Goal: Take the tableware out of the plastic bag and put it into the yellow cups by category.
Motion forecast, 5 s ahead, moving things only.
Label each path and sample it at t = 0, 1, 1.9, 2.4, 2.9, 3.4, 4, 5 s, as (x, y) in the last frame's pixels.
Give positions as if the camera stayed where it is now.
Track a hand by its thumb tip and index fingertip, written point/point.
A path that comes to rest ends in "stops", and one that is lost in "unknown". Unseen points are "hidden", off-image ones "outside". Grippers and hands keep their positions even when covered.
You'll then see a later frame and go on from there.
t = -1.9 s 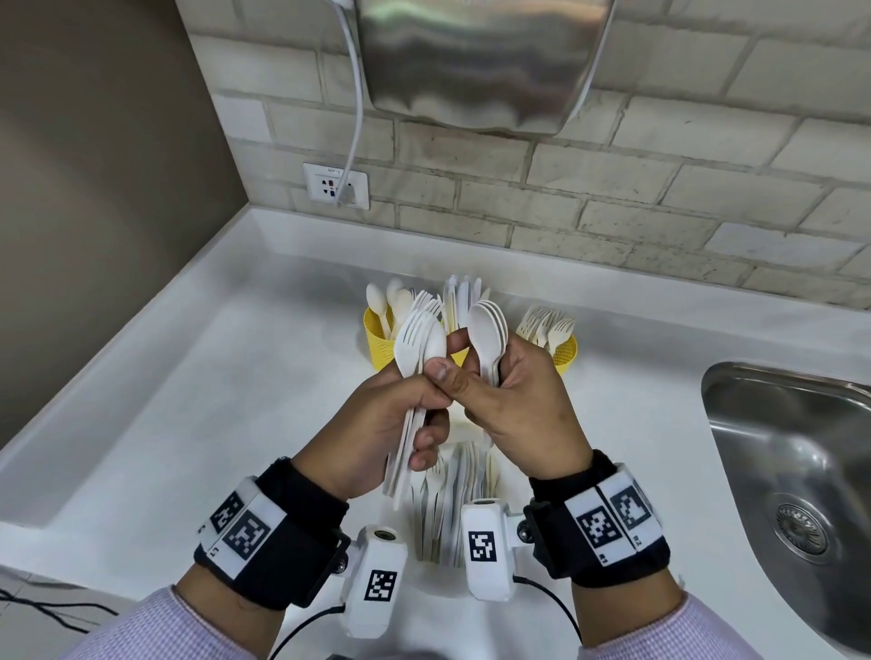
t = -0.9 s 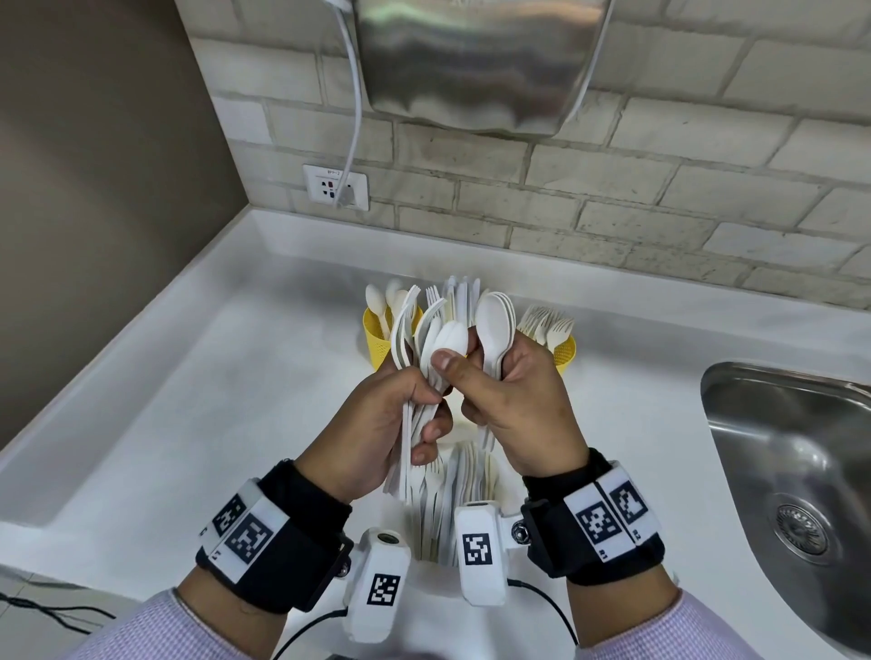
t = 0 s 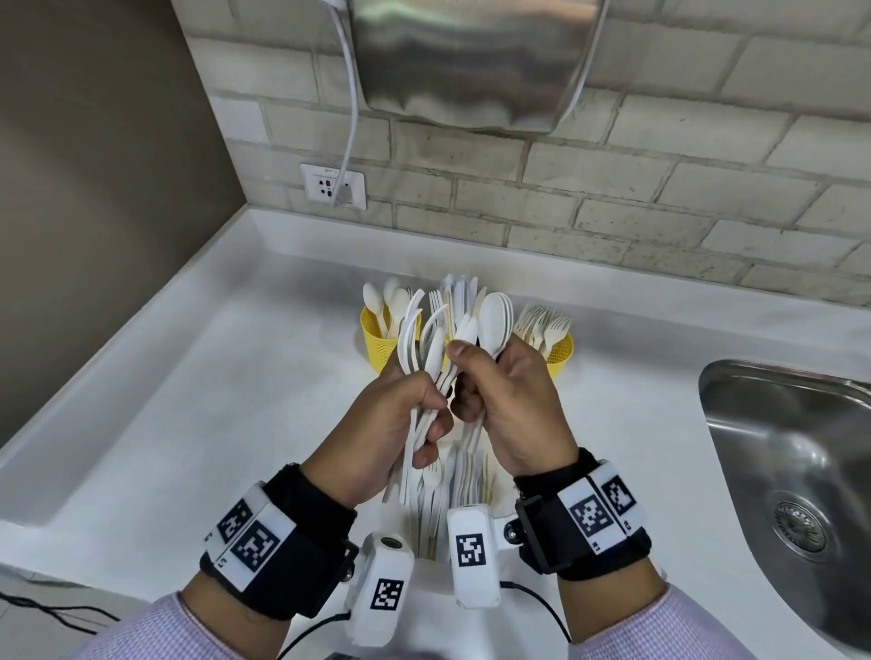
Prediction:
bunch of white plastic spoons: (491, 343) (499, 329) (470, 351) (518, 341) (485, 346) (481, 340) (514, 322) (394, 310)
bunch of white plastic forks: (415, 378) (430, 375) (420, 369) (404, 365) (408, 371) (394, 360) (338, 353) (315, 350)
left hand: (442, 402)/(461, 344) (446, 401)/(456, 327) (453, 359)/(467, 327) (428, 359)/(431, 368) (446, 383)/(454, 370) (433, 375)/(437, 402) (368, 339)/(358, 375) (341, 338)/(349, 358)
right hand: (448, 344)/(462, 366) (476, 341)/(484, 366) (461, 325)/(433, 344) (512, 307)/(512, 310) (481, 306)/(475, 326) (460, 336)/(443, 343) (493, 311)/(486, 322) (382, 304)/(398, 276)

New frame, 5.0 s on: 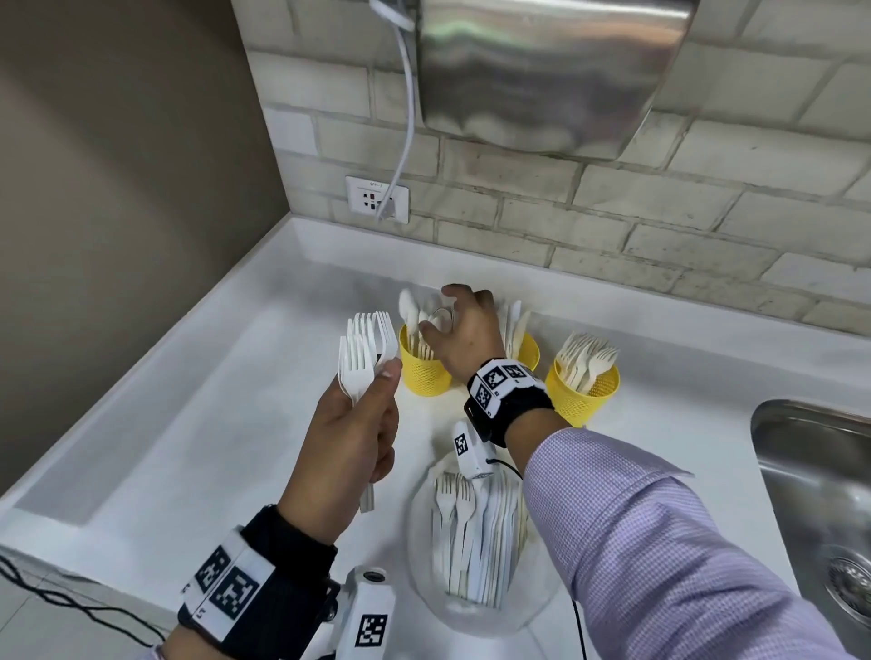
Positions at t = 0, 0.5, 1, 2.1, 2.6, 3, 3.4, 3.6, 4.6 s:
bunch of white plastic forks: (363, 377) (377, 377) (388, 375) (517, 413) (569, 424) (576, 434) (595, 416) (611, 418) (649, 428)
left hand: (391, 367)/(395, 387) (402, 368)/(399, 385) (411, 370)/(419, 381) (545, 429)/(575, 461) (594, 442)/(610, 416) (604, 418)/(611, 397) (588, 408)/(583, 414) (599, 405)/(607, 434) (682, 463)/(623, 471)
right hand: (424, 325)/(441, 296) (439, 366)/(437, 357) (445, 340)/(434, 343) (585, 366)/(553, 360) (603, 389)/(604, 428) (659, 390)/(620, 396) (646, 400)/(628, 422) (622, 407)/(616, 428) (664, 406)/(640, 412)

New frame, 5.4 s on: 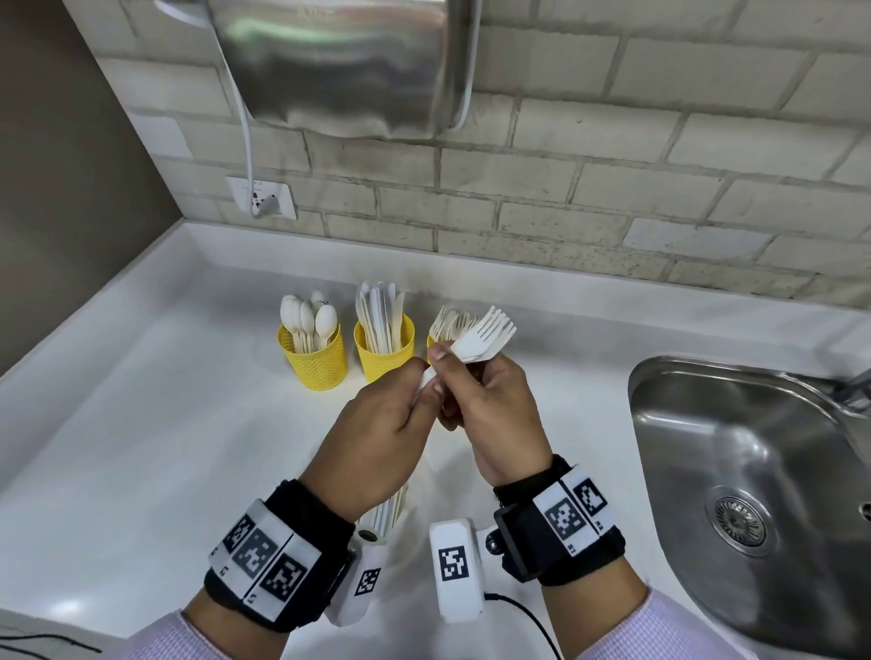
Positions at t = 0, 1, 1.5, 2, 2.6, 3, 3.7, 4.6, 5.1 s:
bunch of white plastic forks: (459, 354) (517, 320) (458, 337) (454, 335) hidden hidden hidden hidden hidden
bundle of mixed white plastic cutlery: (384, 516) (384, 516) (384, 516) (384, 516) (384, 516) (384, 516) (364, 506) (375, 496) (381, 487)
clear plastic bag: (395, 523) (395, 523) (395, 523) (395, 523) (395, 523) (362, 490) (373, 499) (382, 496) (384, 489)
left hand: (440, 380)/(445, 399) (394, 372)/(392, 354) (383, 362)/(386, 363) (384, 362)/(384, 369) (383, 408)/(385, 404) (353, 543)/(335, 550) (370, 526)/(332, 523) (369, 517)/(346, 501) (380, 508)/(351, 485)
right hand: (437, 349)/(433, 366) (508, 310)/(508, 325) (446, 337)/(468, 329) (458, 372)/(460, 365) (433, 389)/(425, 380) (375, 531)/(382, 551) (382, 521)/(407, 538) (381, 514)/(401, 532) (401, 512)/(403, 528)

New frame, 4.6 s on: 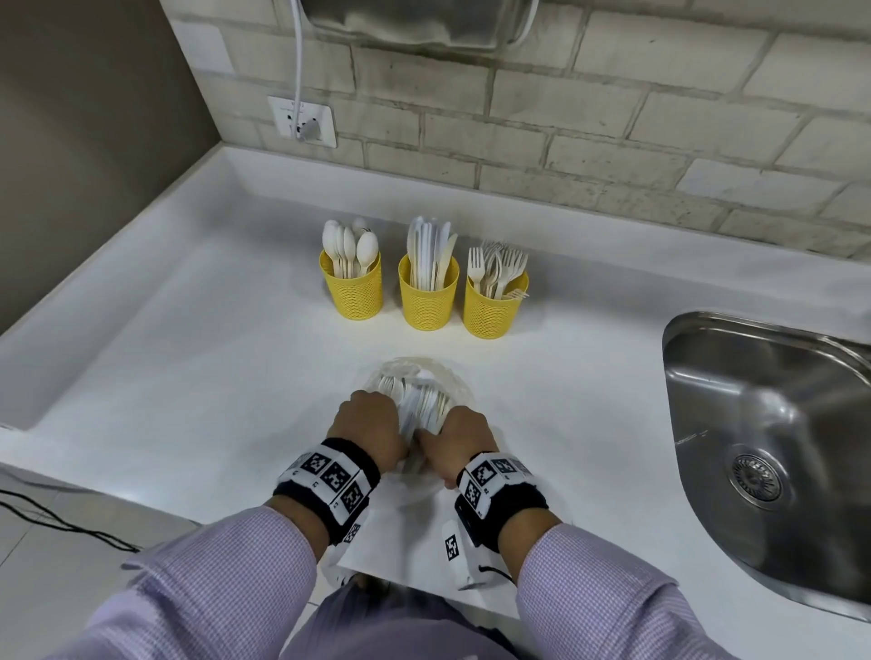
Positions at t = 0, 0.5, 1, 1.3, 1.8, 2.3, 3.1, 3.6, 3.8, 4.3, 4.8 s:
bundle of mixed white plastic cutlery: (411, 416) (417, 408) (419, 409) (419, 405) (417, 409) (413, 409) (410, 408) (428, 414) (397, 374) (401, 283) (438, 330)
clear plastic bag: (415, 419) (418, 413) (420, 416) (422, 413) (418, 419) (414, 423) (415, 428) (430, 431) (428, 437) (423, 443) (423, 443)
left hand: (404, 435)/(382, 421) (415, 428)/(387, 406) (425, 424)/(397, 418) (421, 431)/(397, 417) (426, 432)/(397, 430) (422, 431)/(393, 415) (429, 435)/(415, 435) (413, 456)/(416, 439) (403, 409)/(407, 389) (437, 311)/(435, 277) (485, 370)/(482, 332)
right hand: (416, 432)/(435, 449) (435, 432)/(437, 445) (437, 431)/(445, 445) (440, 432)/(453, 438) (436, 429)/(441, 434) (418, 425)/(430, 431) (439, 408)/(429, 419) (493, 370)/(488, 373) (499, 387)/(493, 388) (462, 355)/(443, 371) (453, 352)/(427, 320)

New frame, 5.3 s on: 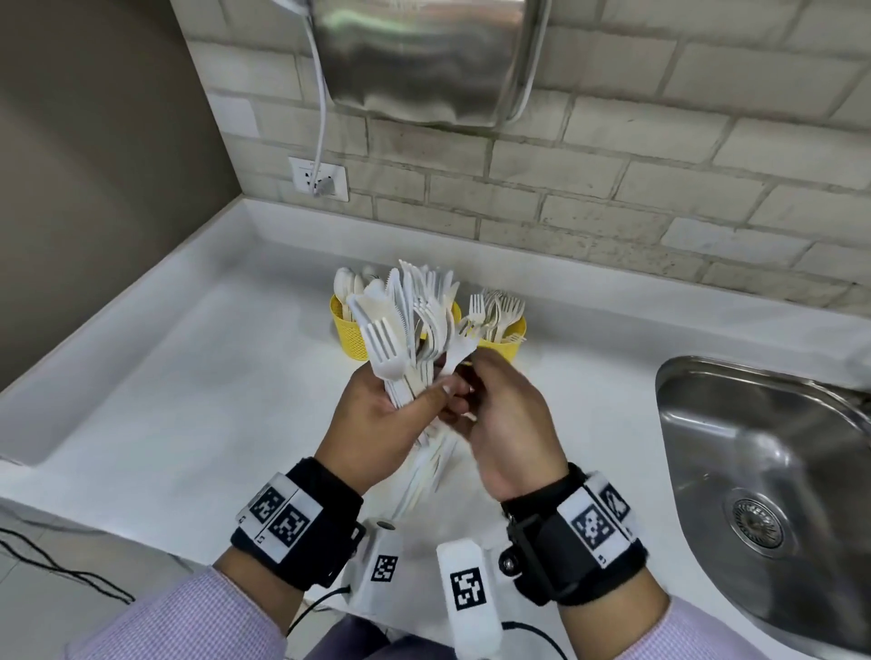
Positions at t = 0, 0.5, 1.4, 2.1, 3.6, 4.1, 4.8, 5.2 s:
bundle of mixed white plastic cutlery: (410, 354) (394, 343) (332, 343) (352, 328) (365, 313) (380, 300) (363, 319) (348, 305)
white plastic knife: hidden hidden hidden hidden (522, 262) (416, 292) (398, 287) (446, 291)
left hand: (445, 378)/(454, 379) (402, 362)/(396, 336) (303, 377)/(299, 358) (337, 362)/(328, 349) (362, 344)/(348, 336) (377, 347)/(363, 303) (396, 364)/(393, 361) (381, 340)/(370, 335)
right hand: (462, 362)/(454, 378) (464, 367)/(452, 344) (384, 337)/(371, 330) (397, 299)/(399, 299) (560, 223)/(537, 231) (345, 275)/(396, 279) (345, 282)/(373, 255) (450, 267)/(426, 267)

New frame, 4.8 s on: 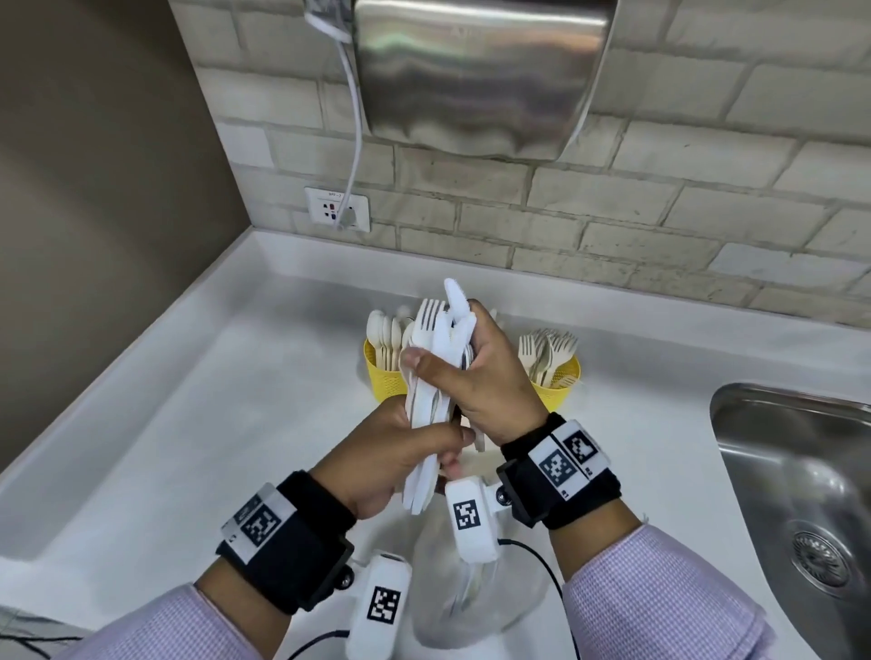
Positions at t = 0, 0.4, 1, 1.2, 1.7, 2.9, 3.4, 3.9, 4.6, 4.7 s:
bundle of mixed white plastic cutlery: (430, 388) (412, 372) (410, 372) (406, 372) (405, 361) (413, 360) (415, 365) (413, 357) (388, 369) (386, 373)
white plastic knife: (467, 347) (516, 346) (495, 314) (498, 310) (511, 330) (501, 306) (507, 315) (537, 314) (538, 336) (534, 340)
white plastic knife: hidden (424, 372) (425, 371) (421, 371) (474, 352) (496, 303) (506, 312) (538, 311) (539, 334) (536, 337)
white plastic knife: hidden (408, 379) (410, 381) (404, 379) (409, 361) (430, 357) (444, 346) (474, 331) (463, 349) (460, 351)
left hand: (472, 440)/(473, 440) (454, 412)/(440, 406) (451, 414)/(435, 412) (449, 411)/(434, 413) (442, 389)/(433, 398) (456, 397)/(432, 408) (466, 401)/(444, 409) (445, 370)/(439, 394) (423, 387)/(423, 395) (423, 394)/(423, 400)
right hand: (409, 348)/(431, 308) (518, 319)/(490, 319) (447, 325)/(456, 328) (453, 318)/(461, 325) (488, 320)/(483, 331) (451, 325)/(461, 321) (467, 318)/(485, 339) (492, 316)/(505, 330) (484, 340)/(500, 341) (480, 344)/(501, 349)

